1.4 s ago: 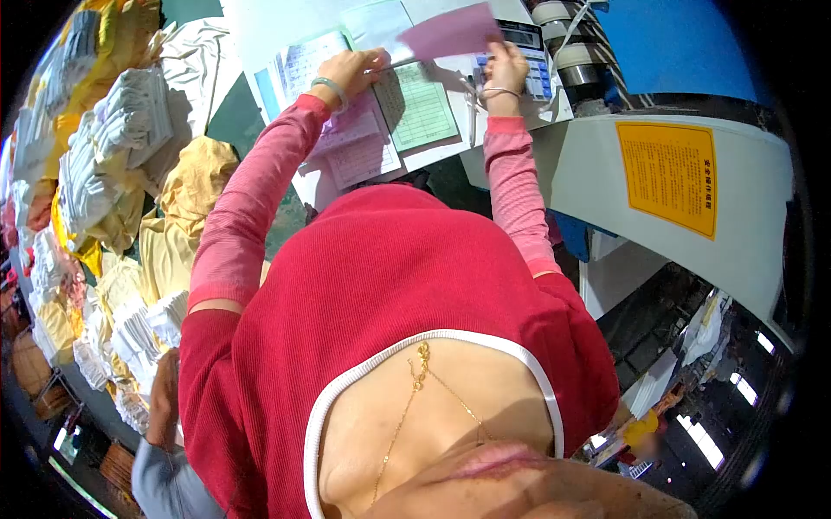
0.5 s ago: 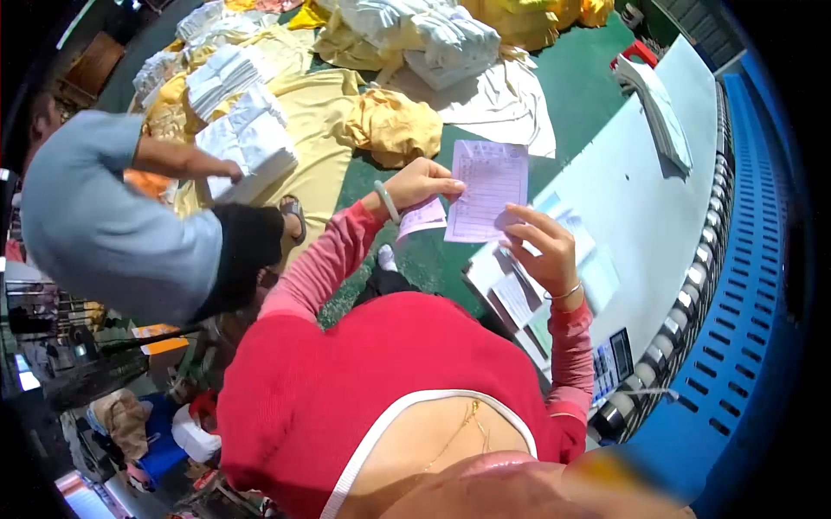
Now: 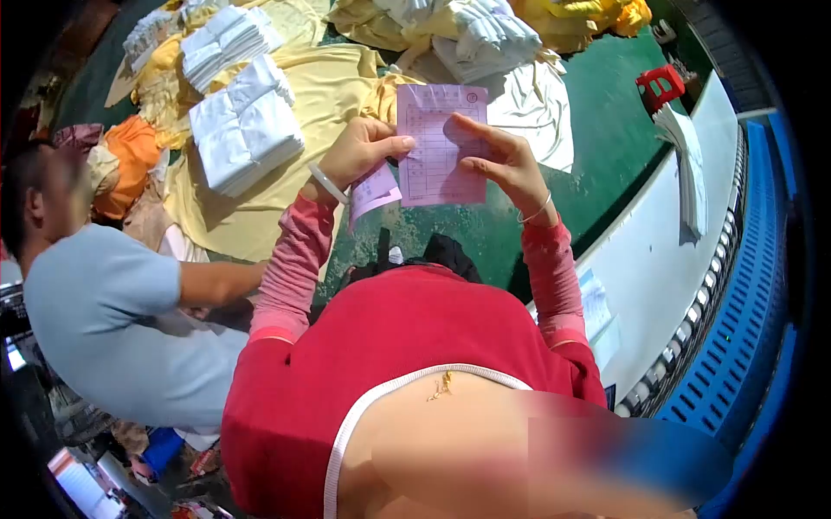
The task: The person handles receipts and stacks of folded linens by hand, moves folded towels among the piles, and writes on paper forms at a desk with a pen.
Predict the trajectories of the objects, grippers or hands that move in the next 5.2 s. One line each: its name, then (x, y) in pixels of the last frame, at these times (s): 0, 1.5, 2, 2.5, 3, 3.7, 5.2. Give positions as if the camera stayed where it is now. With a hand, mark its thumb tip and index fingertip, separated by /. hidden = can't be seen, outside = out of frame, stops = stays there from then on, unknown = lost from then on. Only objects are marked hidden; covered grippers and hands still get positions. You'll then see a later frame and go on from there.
pink receipt slip: (441, 144) outside outside outside outside outside outside
pink receipt slip: (374, 191) outside outside outside outside outside outside
left hand: (413, 143)/(411, 155) outside outside outside outside outside outside
right hand: (465, 163)/(459, 120) outside outside outside outside outside outside

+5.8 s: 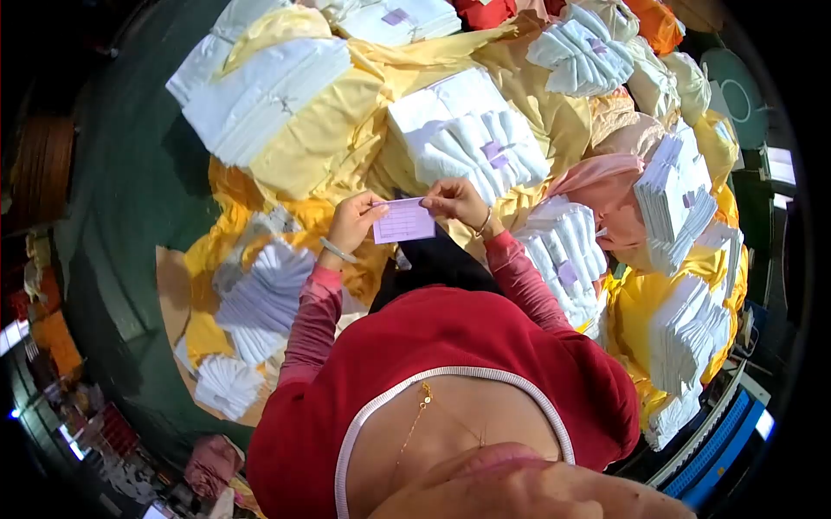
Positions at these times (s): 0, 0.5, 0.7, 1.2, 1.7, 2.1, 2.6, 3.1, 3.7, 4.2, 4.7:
pink receipt slip: (404, 221) (375, 36) (386, 10) outside outside outside outside outside hidden hidden hidden
left hand: (385, 207)/(386, 210) (356, 51)/(362, 44) (335, 13)/(340, 2) outside outside outside outside (388, 3)/(391, 5) (374, 195)/(375, 195) (395, 211)/(396, 208) (412, 287)/(413, 284)
right hand: (428, 199)/(430, 204) (392, 56)/(385, 60) (402, 23)/(400, 26) outside outside outside outside (510, 5)/(511, 10) (275, 68)/(257, 63) (275, 96)/(254, 86) (253, 215)/(250, 210)

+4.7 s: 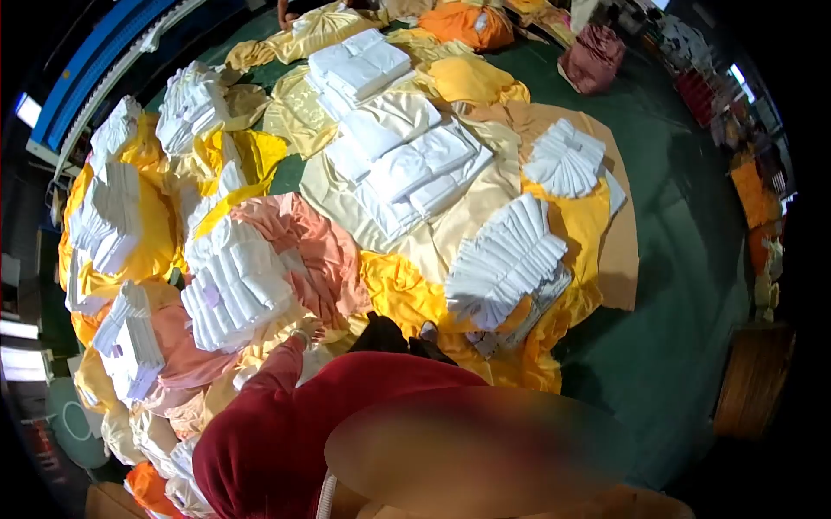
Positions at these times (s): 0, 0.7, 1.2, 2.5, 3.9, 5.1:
left hand: (322, 321)/(322, 322) (224, 250)/(227, 252) (211, 147)/(213, 150) (215, 44)/(217, 45) outside outside
right hand: (487, 379)/(493, 382) (357, 158)/(358, 160) (326, 93)/(327, 94) outside outside outside

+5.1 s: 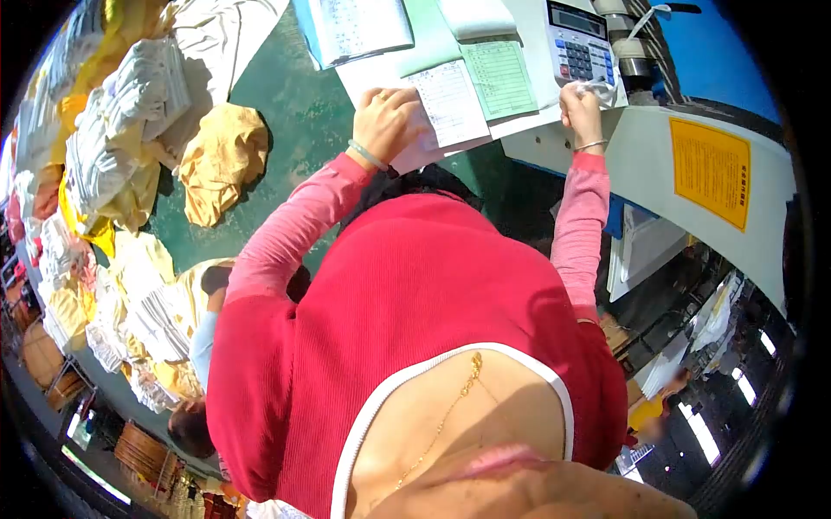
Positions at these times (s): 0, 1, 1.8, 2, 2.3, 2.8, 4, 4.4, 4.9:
white pen on a string: (587, 88) (548, 88) (553, 86) (548, 80) (548, 89) (577, 143) (478, 84) (482, 86) (486, 90)
white receipt pad: (448, 104) (449, 106) (450, 110) (450, 110) (451, 111) (439, 102) (427, 105) stops
left hand: (423, 123)/(420, 106) (394, 68)/(398, 74) (398, 78)/(402, 84) (397, 79)/(402, 84) (399, 79)/(401, 85) (401, 73)/(407, 75) (418, 134)/(428, 111) (425, 139)/(427, 112) (426, 140)/(428, 111)
right hand: (560, 87)/(562, 100) (535, 95)/(549, 91) (540, 101)/(534, 90) (532, 100)/(543, 91) (535, 100)/(544, 96) (548, 144)/(551, 145) (436, 76)/(444, 76) (440, 75)/(449, 75) (446, 84)/(461, 91)

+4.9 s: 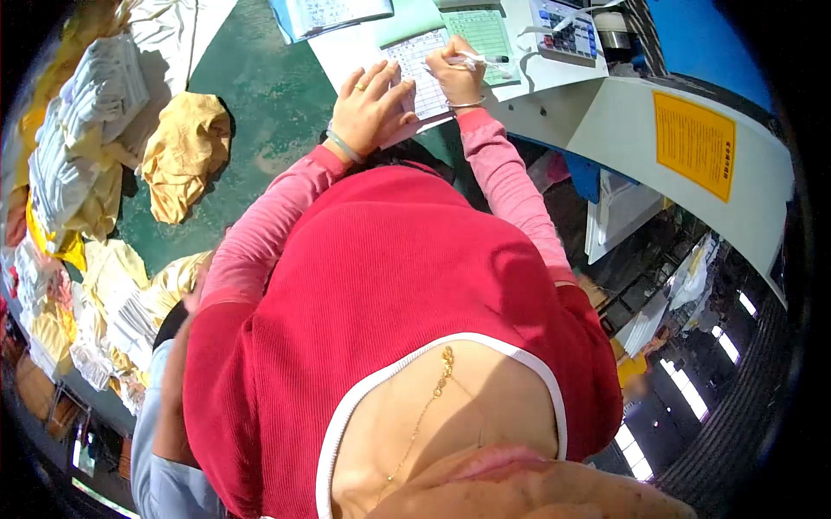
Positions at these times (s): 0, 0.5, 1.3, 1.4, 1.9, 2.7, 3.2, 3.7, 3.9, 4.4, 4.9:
white pen on a string: (473, 60) (469, 58) (466, 58) (464, 57) (468, 59) (481, 105) (478, 106) (493, 105) (538, 61) (521, 50) (521, 50)
left hand: (410, 112)/(412, 82) (411, 111)/(413, 81) (411, 112)/(412, 80) (411, 111)/(412, 80) (410, 111)/(411, 82) (413, 111)/(412, 80) (413, 111)/(412, 80) (410, 109)/(412, 83) (407, 98)/(410, 81) (417, 99)/(412, 84) (407, 89)/(414, 83)
right hand: (429, 54)/(446, 61) (419, 54)/(437, 59) (424, 56)/(443, 61) (421, 56)/(441, 61) (423, 56)/(441, 60) (439, 102)/(452, 105) (441, 100)/(453, 105) (453, 93)/(464, 100) (494, 60)/(509, 82) (476, 77)/(474, 81) (471, 68)/(487, 58)

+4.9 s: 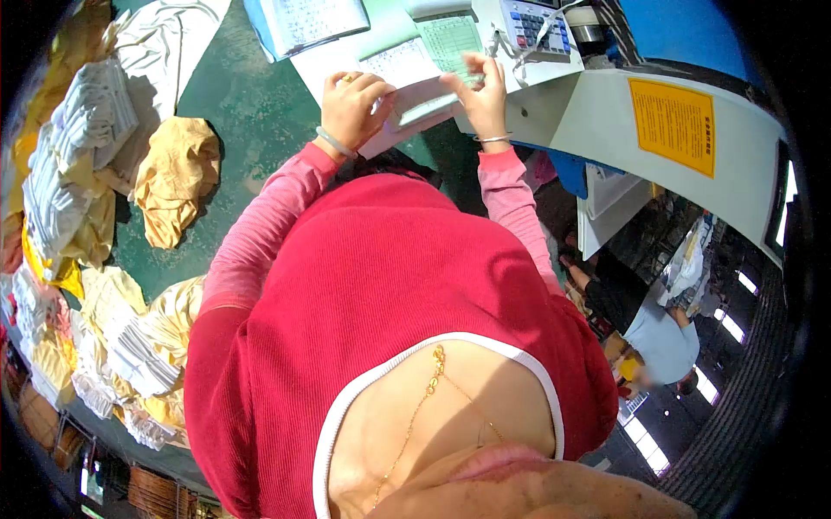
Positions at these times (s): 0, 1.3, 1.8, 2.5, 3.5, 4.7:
white receipt pad: (408, 75) (409, 75) (406, 69) (411, 68) (459, 198) hidden
left hand: (387, 98)/(393, 92) (365, 65)/(387, 53) (364, 70)/(371, 56) (355, 75)/(358, 59) (469, 239)/(489, 224) (367, 436)/(368, 435)
right hand: (446, 73)/(462, 62) (438, 98)/(438, 90) (444, 92)/(449, 88) (430, 99)/(441, 99) (471, 260)/(469, 259) (297, 430)/(296, 426)

